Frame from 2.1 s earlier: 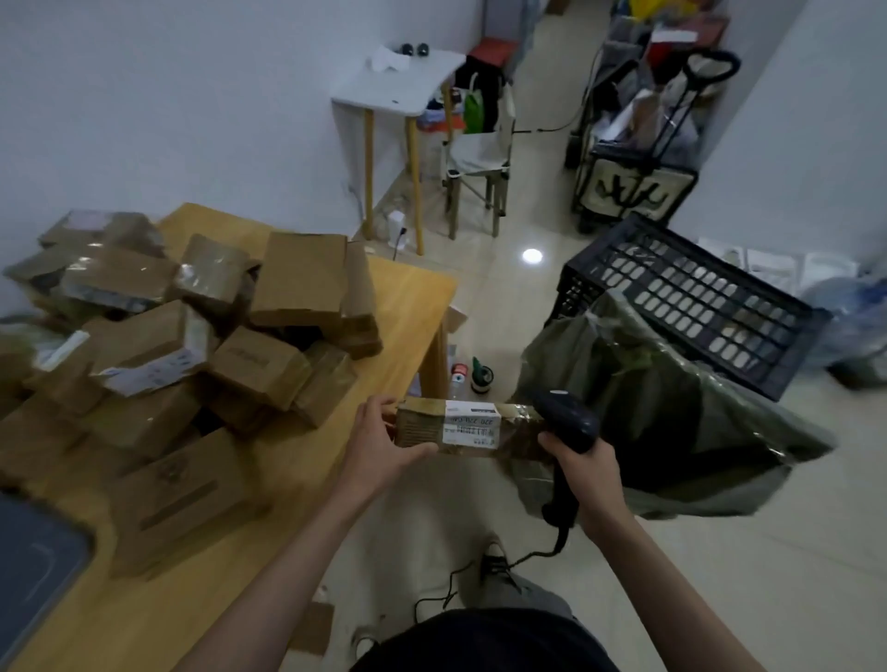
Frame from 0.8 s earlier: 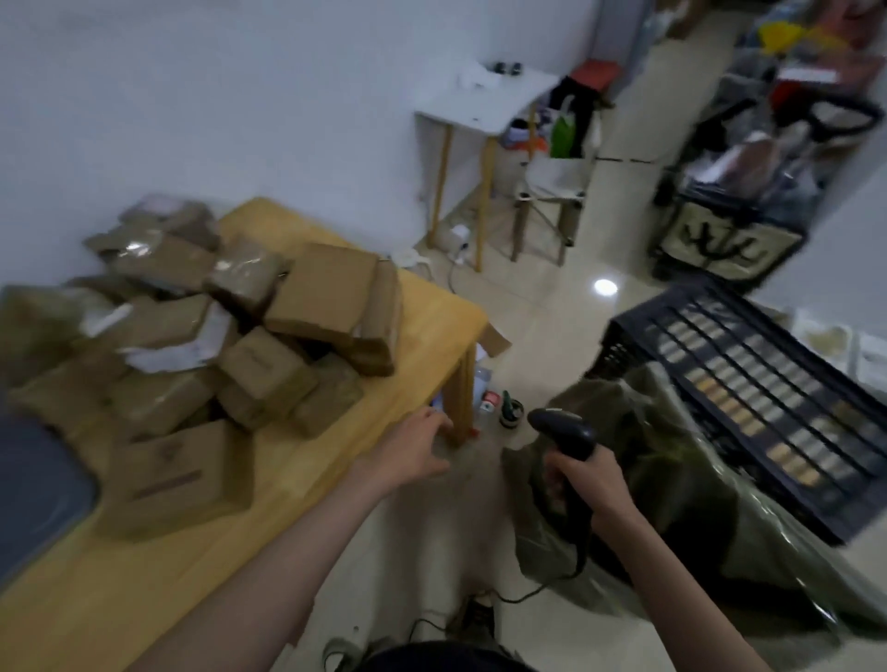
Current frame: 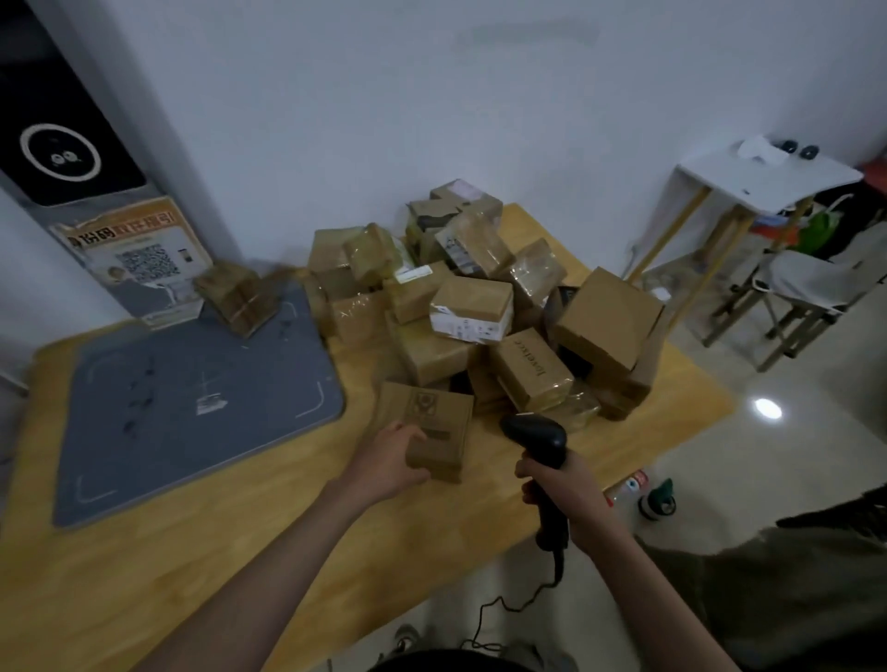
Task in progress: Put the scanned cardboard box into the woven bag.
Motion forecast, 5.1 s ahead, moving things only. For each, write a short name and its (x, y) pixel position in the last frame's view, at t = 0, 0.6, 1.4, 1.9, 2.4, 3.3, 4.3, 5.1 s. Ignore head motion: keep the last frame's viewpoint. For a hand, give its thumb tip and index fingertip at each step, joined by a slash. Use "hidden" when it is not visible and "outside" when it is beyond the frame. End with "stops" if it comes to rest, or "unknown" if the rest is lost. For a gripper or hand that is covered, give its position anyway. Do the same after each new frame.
black barcode scanner: (541, 450) (484, 408) (435, 427) (416, 463) (400, 430) (382, 464) (366, 488) (366, 474)
cardboard box with printed logo and label: (423, 428) (426, 430) (361, 474) (335, 496) (322, 469) (350, 505) stops
left hand: (433, 470)/(428, 436) (400, 418)/(377, 387) (327, 455)/(300, 445) (268, 505)/(255, 521) (245, 467)/(238, 476) (324, 556)/(298, 464) stops
right hand: (516, 471)/(520, 459) (463, 421)/(468, 412) (411, 437)/(414, 436) (393, 476)/(398, 477) (374, 443)/(378, 441) (401, 490)/(395, 483) (389, 491)/(370, 483) (395, 497)/(382, 486)

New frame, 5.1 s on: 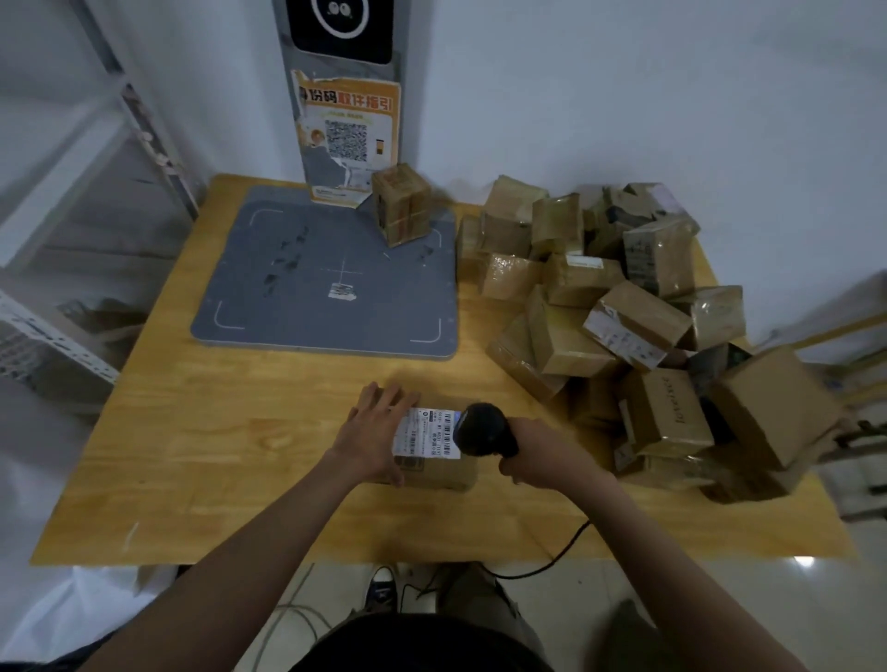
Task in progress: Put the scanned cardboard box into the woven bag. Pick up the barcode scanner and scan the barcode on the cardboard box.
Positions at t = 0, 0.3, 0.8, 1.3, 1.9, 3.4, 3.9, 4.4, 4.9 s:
black barcode scanner: (485, 431) (486, 459) (652, 617) outside outside outside (829, 589) (780, 403) (714, 329)
cardboard box with printed logo and label: (432, 443) (421, 453) (583, 542) outside outside hidden hidden hidden hidden
left hand: (406, 483)/(413, 390) (415, 475)/(362, 411) (563, 574)/(549, 477) outside outside outside/(795, 661) (664, 536)/(678, 486) (625, 388)/(623, 344) (632, 344)/(614, 282)
right hand: (505, 466)/(495, 450) (463, 491)/(464, 477) (615, 628)/(632, 601) outside outside outside (801, 614)/(803, 611) (750, 410)/(750, 406) (692, 343)/(691, 343)

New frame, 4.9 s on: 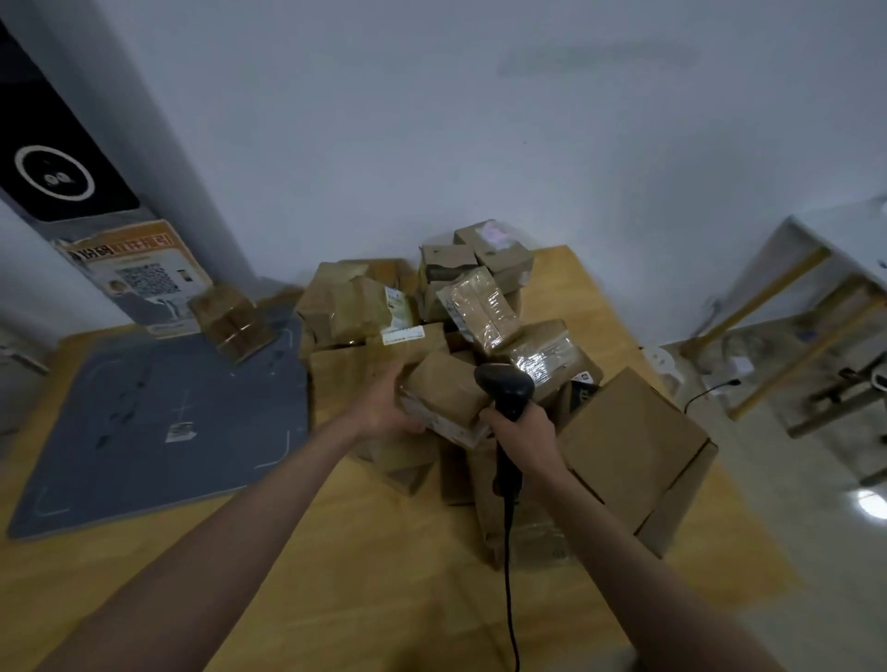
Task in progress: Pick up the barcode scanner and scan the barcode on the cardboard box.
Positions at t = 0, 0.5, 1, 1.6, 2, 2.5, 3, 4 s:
black barcode scanner: (507, 394) (499, 400) (333, 509) (215, 469) (181, 490) (250, 480) (256, 474) (189, 478)
cardboard box with label marked 4-3-2: (446, 398) (439, 398) (278, 514) (150, 474) (129, 450) (170, 464) (178, 475) (95, 438)
left hand: (429, 433)/(412, 360) (427, 432)/(407, 365) (246, 558)/(230, 495) (84, 516)/(79, 504) (25, 482)/(94, 443) (115, 517)/(80, 454) (94, 561)/(39, 447) (22, 514)/outside
right hand: (486, 417)/(488, 416) (474, 417)/(476, 413) (304, 534)/(309, 513) (164, 495)/(187, 461) (134, 519)/(141, 494) (175, 501)/(227, 455) (200, 513)/(216, 478) (190, 526)/(193, 490)

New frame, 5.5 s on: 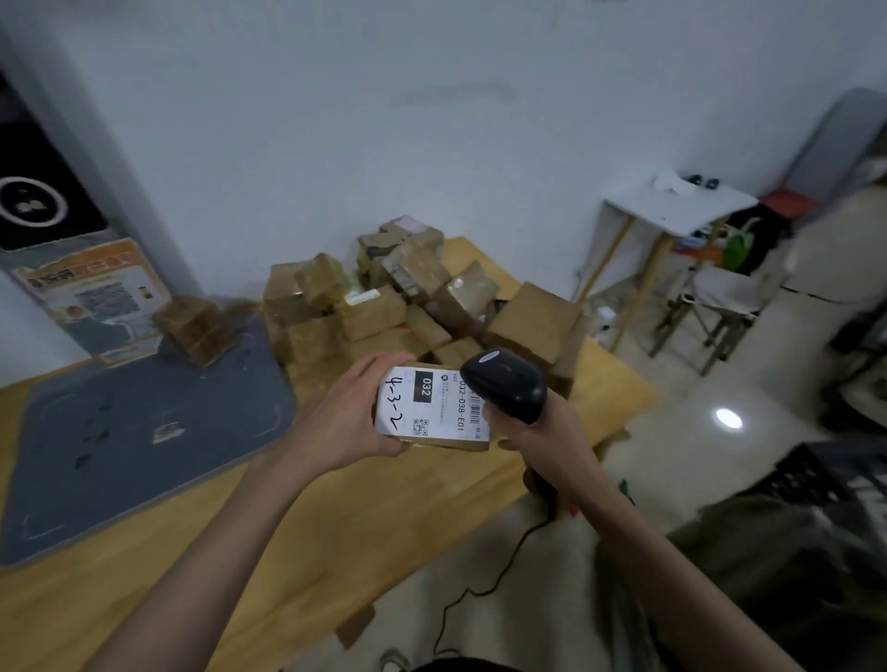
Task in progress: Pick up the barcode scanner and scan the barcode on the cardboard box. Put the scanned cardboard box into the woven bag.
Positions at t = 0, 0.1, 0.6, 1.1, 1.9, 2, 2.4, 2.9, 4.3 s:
black barcode scanner: (506, 387) (554, 407) (884, 617) outside (773, 610) (763, 594) (767, 603) (835, 563) (433, 282)
cardboard box with label marked 4-3-2: (432, 406) (482, 420) (771, 588) (839, 658) (736, 576) (724, 565) hidden hidden hidden
left hand: (409, 450)/(416, 357) (459, 461)/(467, 367) (738, 622)/(710, 505) (804, 664)/(792, 603) (723, 563)/(713, 544) (704, 552)/(692, 538) (713, 574)/(712, 564) (721, 545)/(708, 519) (357, 351)/(347, 336)
right hand: (485, 408)/(490, 391) (537, 431)/(542, 423) (854, 633)/(861, 628) outside (754, 601)/(755, 610) (744, 586)/(746, 593) (754, 605)/(752, 608) (822, 582)/(811, 573) (429, 303)/(425, 300)

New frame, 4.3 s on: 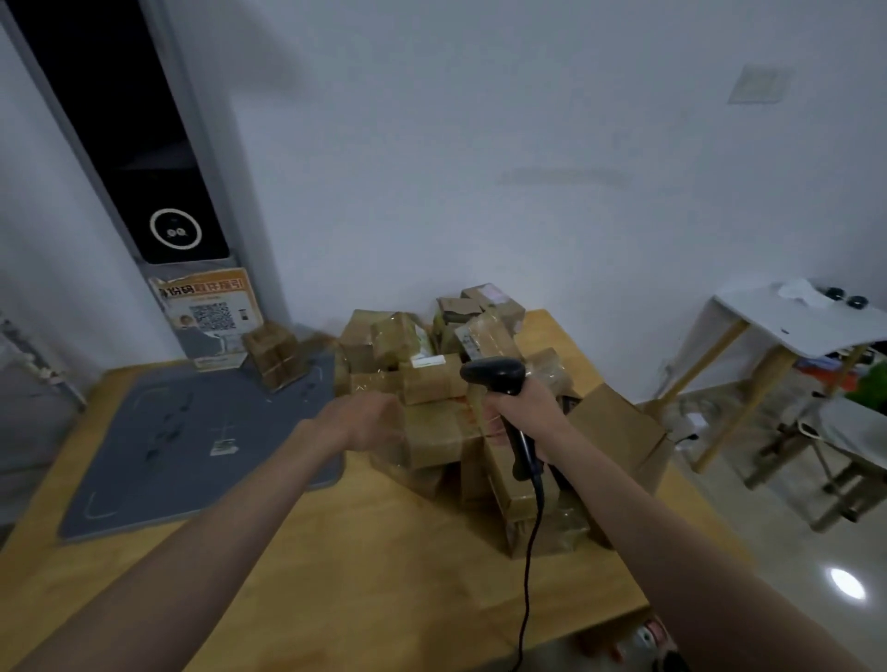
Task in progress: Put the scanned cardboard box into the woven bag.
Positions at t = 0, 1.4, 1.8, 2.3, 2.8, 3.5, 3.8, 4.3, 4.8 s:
black barcode scanner: (499, 381) (470, 353) (461, 377) (442, 437) (470, 428) (464, 382) (448, 364) (476, 356) (479, 360)
small taped cardboard box with white stickers: (432, 378) (433, 379) (400, 406) (374, 451) (394, 440) (401, 401) (380, 375) (392, 360) (401, 369)
left hand: (404, 434)/(400, 412) (414, 403)/(396, 399) (382, 432)/(351, 440) (339, 448)/(326, 457) (380, 435)/(358, 411) (372, 393)/(381, 402) (404, 373)/(376, 364) (381, 367)/(337, 319) (404, 423)/(360, 319)
right hand: (490, 403)/(486, 398) (462, 365)/(461, 362) (441, 396)/(442, 387) (403, 448)/(415, 431) (423, 449)/(438, 428) (422, 399)/(429, 383) (415, 381)/(411, 358) (444, 365)/(443, 357) (448, 373)/(447, 359)

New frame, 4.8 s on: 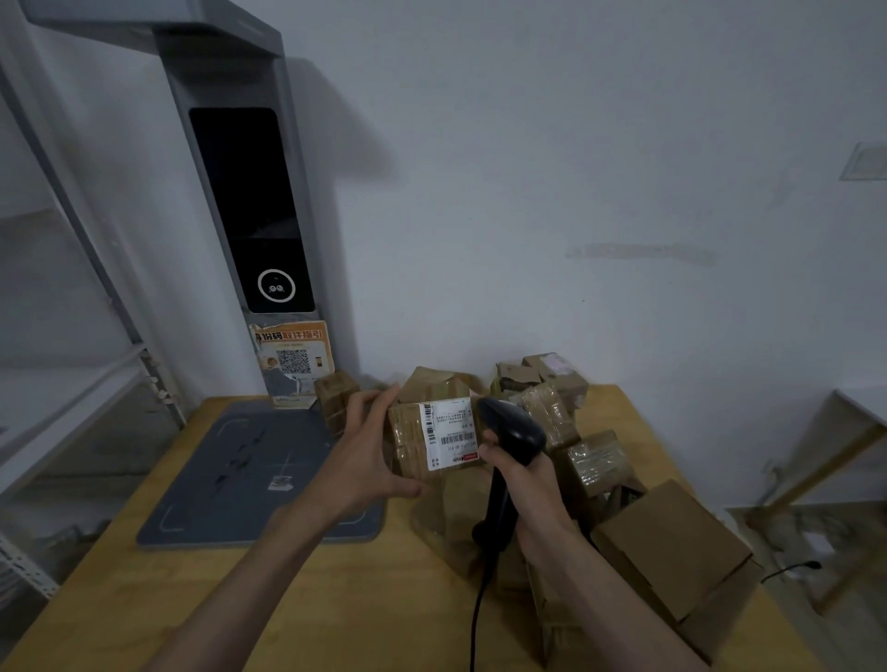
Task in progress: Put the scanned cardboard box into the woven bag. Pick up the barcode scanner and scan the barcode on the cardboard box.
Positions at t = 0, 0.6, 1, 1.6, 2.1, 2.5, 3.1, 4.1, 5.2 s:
black barcode scanner: (510, 438) (495, 452) (481, 455) (483, 446) (557, 463) (703, 648) outside outside outside
small taped cardboard box with white stickers: (435, 435) (420, 412) (415, 409) (419, 403) (476, 433) (578, 592) outside outside hidden
left hand: (428, 492)/(401, 382) (409, 461)/(393, 379) (402, 454)/(385, 375) (403, 450)/(391, 373) (459, 484)/(454, 397) (540, 644)/(557, 538) outside outside outside
right hand: (477, 447)/(478, 432) (465, 470)/(469, 450) (453, 477)/(455, 462) (452, 467)/(456, 445) (525, 480)/(532, 450) (653, 643)/(661, 634) outside outside outside

